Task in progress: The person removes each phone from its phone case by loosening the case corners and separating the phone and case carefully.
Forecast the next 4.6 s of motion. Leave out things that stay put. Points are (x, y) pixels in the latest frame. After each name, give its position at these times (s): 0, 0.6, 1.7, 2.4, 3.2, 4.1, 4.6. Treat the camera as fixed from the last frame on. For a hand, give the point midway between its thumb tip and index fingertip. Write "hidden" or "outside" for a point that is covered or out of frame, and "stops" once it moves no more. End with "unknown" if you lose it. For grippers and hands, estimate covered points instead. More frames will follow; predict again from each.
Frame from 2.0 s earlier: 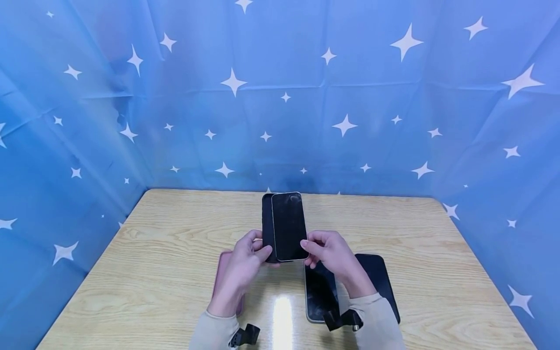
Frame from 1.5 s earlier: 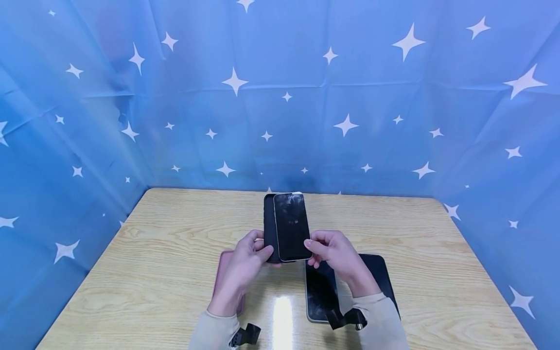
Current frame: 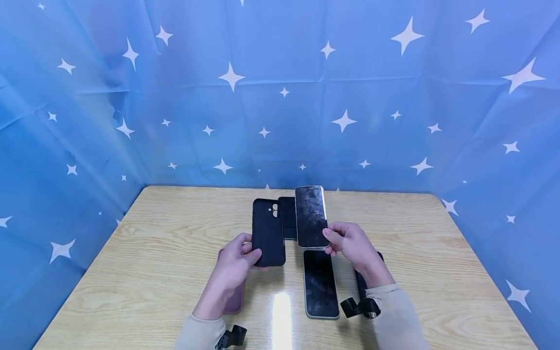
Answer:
black-screen smartphone: (312, 217) (319, 215) stops
black phone case: (269, 232) (269, 239) (268, 244) (267, 244) (267, 244) (271, 254) (274, 263)
left hand: (267, 246) (269, 252) (267, 258) (267, 258) (267, 258) (269, 266) (272, 276)

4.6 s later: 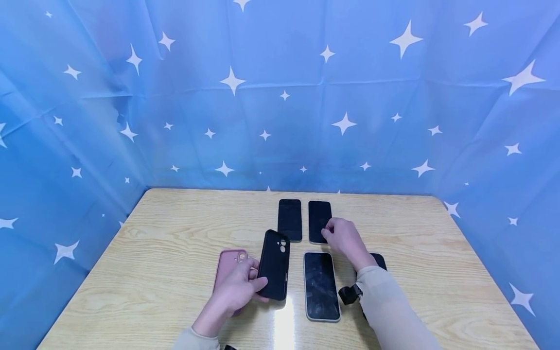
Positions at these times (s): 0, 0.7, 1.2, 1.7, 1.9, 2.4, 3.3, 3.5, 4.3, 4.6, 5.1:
black phone case: (274, 265) (274, 275) (275, 280) (274, 283) (274, 285) (273, 290) stops
left hand: (273, 278) (276, 286) (272, 294) (267, 299) (266, 301) (266, 303) (286, 284) (291, 282) (306, 277) (311, 283) (314, 287)
right hand: (332, 233) (323, 235) (322, 236) (320, 239) (321, 238) (323, 240) (337, 256) (341, 258) (342, 268) stops

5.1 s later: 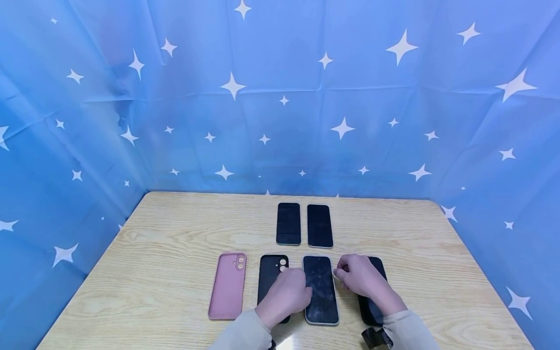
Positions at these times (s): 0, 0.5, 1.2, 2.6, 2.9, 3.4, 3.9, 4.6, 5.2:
black-screen smartphone: (320, 290) (320, 290) (320, 289) (306, 261) (306, 253) (304, 252) (305, 257) (307, 255) (309, 254)
light blue phone case: (320, 292) (320, 292) (320, 291) (306, 262) (306, 254) (304, 253) (305, 258) (307, 256) (309, 255)
left hand: (313, 291) (312, 295) (313, 292) (296, 263) (303, 270) stops
right hand: (343, 274) (345, 270) (344, 265) (330, 233) (331, 227) (328, 224) (331, 230) (331, 226) (331, 226)

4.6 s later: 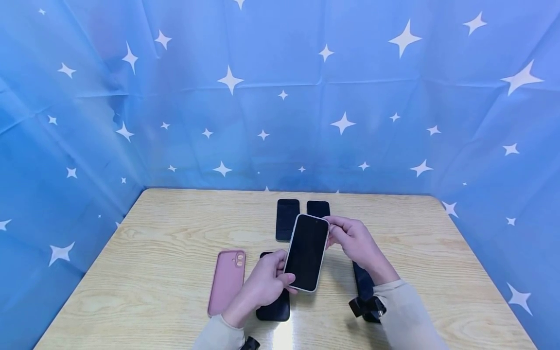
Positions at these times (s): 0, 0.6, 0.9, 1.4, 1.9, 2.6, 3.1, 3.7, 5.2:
black-screen smartphone: (307, 253) (309, 252) (304, 248) (299, 237) (295, 229) (296, 227) (296, 228) (296, 228) (300, 232)
light blue phone case: (307, 254) (309, 253) (304, 249) (299, 238) (295, 230) stops
left hand: (301, 274) (305, 272) (304, 266) (300, 256) (296, 249) (298, 248) (299, 246) (299, 247) (302, 251)
right hand: (332, 223) (331, 223) (327, 220) (320, 231) (316, 247) (320, 256) (317, 256) (317, 253) (320, 261)

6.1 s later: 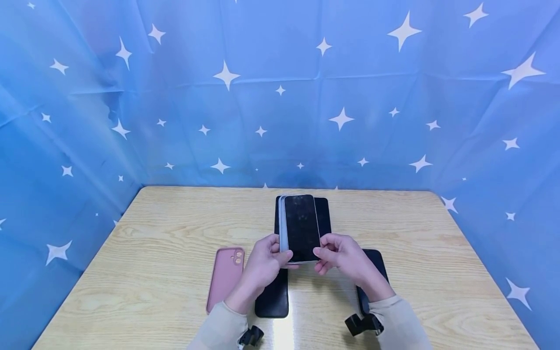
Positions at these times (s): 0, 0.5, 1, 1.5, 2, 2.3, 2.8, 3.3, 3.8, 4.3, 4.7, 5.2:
black-screen smartphone: (302, 228) (304, 228) (308, 228) (315, 224) (321, 224) (327, 220) (335, 219) (343, 218) (348, 217) stops
light blue phone case: (289, 229) (288, 230) (289, 230) (290, 229) (293, 231) (294, 231) (296, 233) (299, 236) (302, 239) stops
left hand: (300, 247) (300, 247) (299, 248) (296, 247) (298, 249) (298, 250) (300, 251) (302, 253) (305, 257) stops
right hand: (325, 253) (326, 254) (331, 253) (338, 250) (343, 248) (348, 244) (355, 241) (362, 239) (367, 237) stops

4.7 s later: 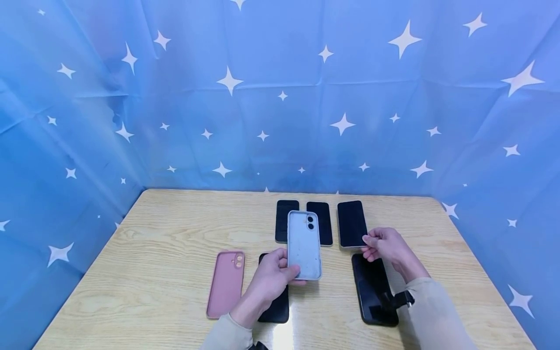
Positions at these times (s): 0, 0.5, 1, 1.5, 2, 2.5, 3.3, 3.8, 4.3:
light blue phone case: (304, 245) (303, 246) (305, 248) (307, 250) (308, 255) (310, 263) (315, 278) (317, 286) (317, 288)
left hand: (307, 264) (307, 264) (308, 266) (310, 268) (311, 274) (315, 280) (319, 294) (315, 303) (309, 311)
right hand: (370, 241) (370, 241) (371, 243) (373, 240) (370, 236) (364, 237) (358, 239) (357, 240) (360, 244)

